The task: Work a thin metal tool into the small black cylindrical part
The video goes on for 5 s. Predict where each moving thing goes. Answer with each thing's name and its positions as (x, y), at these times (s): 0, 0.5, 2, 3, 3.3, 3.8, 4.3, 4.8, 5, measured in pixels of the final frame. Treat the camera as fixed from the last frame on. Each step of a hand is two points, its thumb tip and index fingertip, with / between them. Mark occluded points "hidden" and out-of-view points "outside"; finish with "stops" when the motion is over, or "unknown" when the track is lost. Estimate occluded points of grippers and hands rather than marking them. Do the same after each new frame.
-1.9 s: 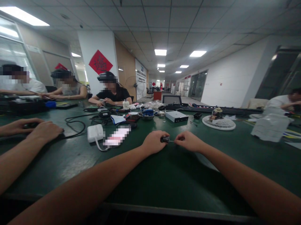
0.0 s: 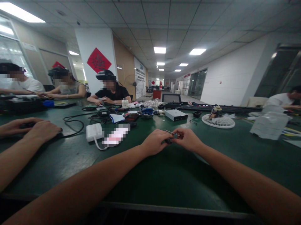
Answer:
black cylindrical part: (167, 141) (168, 139) (164, 137) (162, 134) (163, 136) (166, 138) (168, 137) (168, 139) (169, 139)
left hand: (168, 144)/(174, 139) (171, 145)/(174, 137) (163, 139)/(169, 135) (163, 138)/(164, 132) (165, 139)/(166, 134) (168, 143)/(170, 136) (170, 143)/(172, 135) (170, 145)/(174, 137) (171, 145)/(173, 137)
right hand: (171, 141)/(172, 137) (172, 139)/(172, 133) (174, 141)/(172, 141) (178, 137)/(174, 134) (174, 139)/(171, 133) (173, 137)/(171, 132) (172, 138)/(171, 135) stops

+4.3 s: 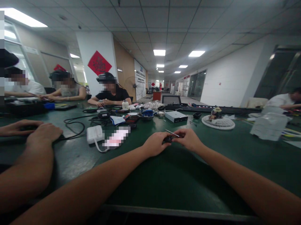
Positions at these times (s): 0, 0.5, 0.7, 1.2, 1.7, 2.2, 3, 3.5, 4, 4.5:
thin metal screwdriver: (176, 134) (176, 137) (176, 136) (179, 132) (178, 135) (179, 135) (176, 139) stops
left hand: (170, 145)/(172, 137) (171, 147)/(174, 139) (171, 147)/(174, 138) (171, 148)/(173, 139) (171, 147)/(172, 139) (171, 149)/(173, 141) (164, 142)/(167, 136) (164, 141)/(168, 136) (165, 142)/(170, 138) (165, 141)/(166, 134)
right hand: (173, 140)/(171, 136) (173, 143)/(173, 140) (173, 142)/(173, 139) (171, 142)/(174, 139) (173, 141)/(173, 141) (172, 144)/(175, 142) (174, 141)/(171, 140) (174, 143)/(170, 142) (174, 142)/(172, 144) (174, 142)/(174, 144)

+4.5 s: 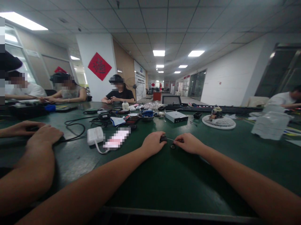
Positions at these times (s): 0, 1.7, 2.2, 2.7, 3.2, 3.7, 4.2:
black cylindrical part: (163, 139) (160, 135) (160, 135) (160, 135) (161, 130) (165, 133) (168, 136)
thin metal screwdriver: (176, 141) hidden hidden hidden (175, 130) (177, 128) (175, 131)
small round metal cap: (173, 147) (173, 147) (173, 147) (173, 147) (171, 138) (170, 131) hidden

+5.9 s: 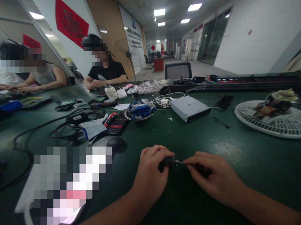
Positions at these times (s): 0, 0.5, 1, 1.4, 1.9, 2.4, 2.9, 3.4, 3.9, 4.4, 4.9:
black cylindrical part: (168, 162) (164, 153) (169, 157) (178, 168) (178, 168) (181, 168) (181, 174) (166, 158) (163, 158) (164, 159) (165, 161)
thin metal screwdriver: (190, 164) (191, 155) (202, 152) (204, 157) (205, 158) (197, 159) (197, 171) (192, 156) (189, 160) (189, 162) (188, 167)
small round metal cap: hidden (187, 171) (186, 162) (184, 166) hidden hidden hidden (171, 158) (169, 157) (169, 158) (171, 161)
left hand: (164, 163)/(175, 157) (163, 158)/(166, 146) (169, 163)/(171, 147) (178, 174)/(184, 163) (182, 177)/(185, 162) (180, 176)/(189, 164) (183, 181)/(191, 169) (167, 163)/(171, 154) (163, 160)/(167, 154) (164, 162)/(169, 157) (164, 163)/(171, 158)
right hand: (191, 167)/(183, 166) (186, 173)/(194, 171) (192, 163)/(201, 165) (190, 166)/(205, 169) (190, 166)/(206, 170) (190, 169)/(202, 172) (191, 169)/(201, 177) (190, 161)/(188, 159) (190, 164)/(183, 163) (192, 167)/(185, 167) (191, 170)/(186, 173)

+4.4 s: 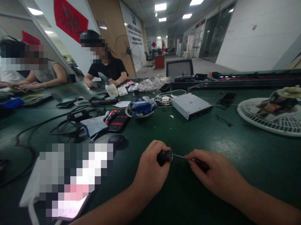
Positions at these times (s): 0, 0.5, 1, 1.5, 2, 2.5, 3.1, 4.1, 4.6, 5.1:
black cylindrical part: (165, 156) (166, 158) (170, 162) (168, 157) (169, 156) (176, 166) (185, 171) (186, 186) hidden hidden
thin metal screwdriver: (190, 159) (190, 164) (191, 163) (191, 160) (187, 192) (196, 164) (197, 173) (196, 168) (199, 149) (198, 147)
small round metal cap: (171, 156) (173, 158) (174, 161) (181, 191) hidden hidden hidden hidden hidden hidden
left hand: (165, 159)/(171, 154) (166, 160)/(173, 155) (168, 166)/(177, 155) (169, 160)/(175, 149) (169, 161)/(176, 150) (180, 171)/(186, 159) (191, 182)/(194, 169) (188, 192)/(192, 184) unknown
right hand: (193, 164)/(187, 164) (193, 167)/(187, 170) (194, 166)/(186, 165) (192, 164)/(189, 165) (187, 193)/(178, 190) (189, 165)/(187, 167) (195, 178)/(193, 173) (192, 177)/(187, 166) (191, 155)/(188, 148) (192, 154)/(189, 143)

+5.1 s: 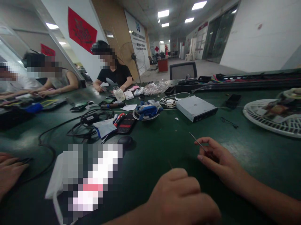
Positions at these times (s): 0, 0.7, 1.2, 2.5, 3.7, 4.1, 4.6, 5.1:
black cylindrical part: hidden (169, 156) (173, 159) (173, 156) (183, 167) (187, 169) (170, 152) (173, 156)
thin metal screwdriver: (203, 148) (192, 163) (194, 166) (199, 147) (201, 163) (199, 162) (194, 157) (195, 160)
small round metal cap: hidden (170, 155) (177, 159) (194, 155) hidden hidden (176, 151) hidden
right hand: (197, 154)/(194, 144) (195, 167)/(185, 163) (196, 170)/(183, 167) (197, 151)/(195, 157) (194, 164)/(192, 170) (195, 169)/(196, 167) (194, 160)/(186, 160) (195, 162)/(186, 161)

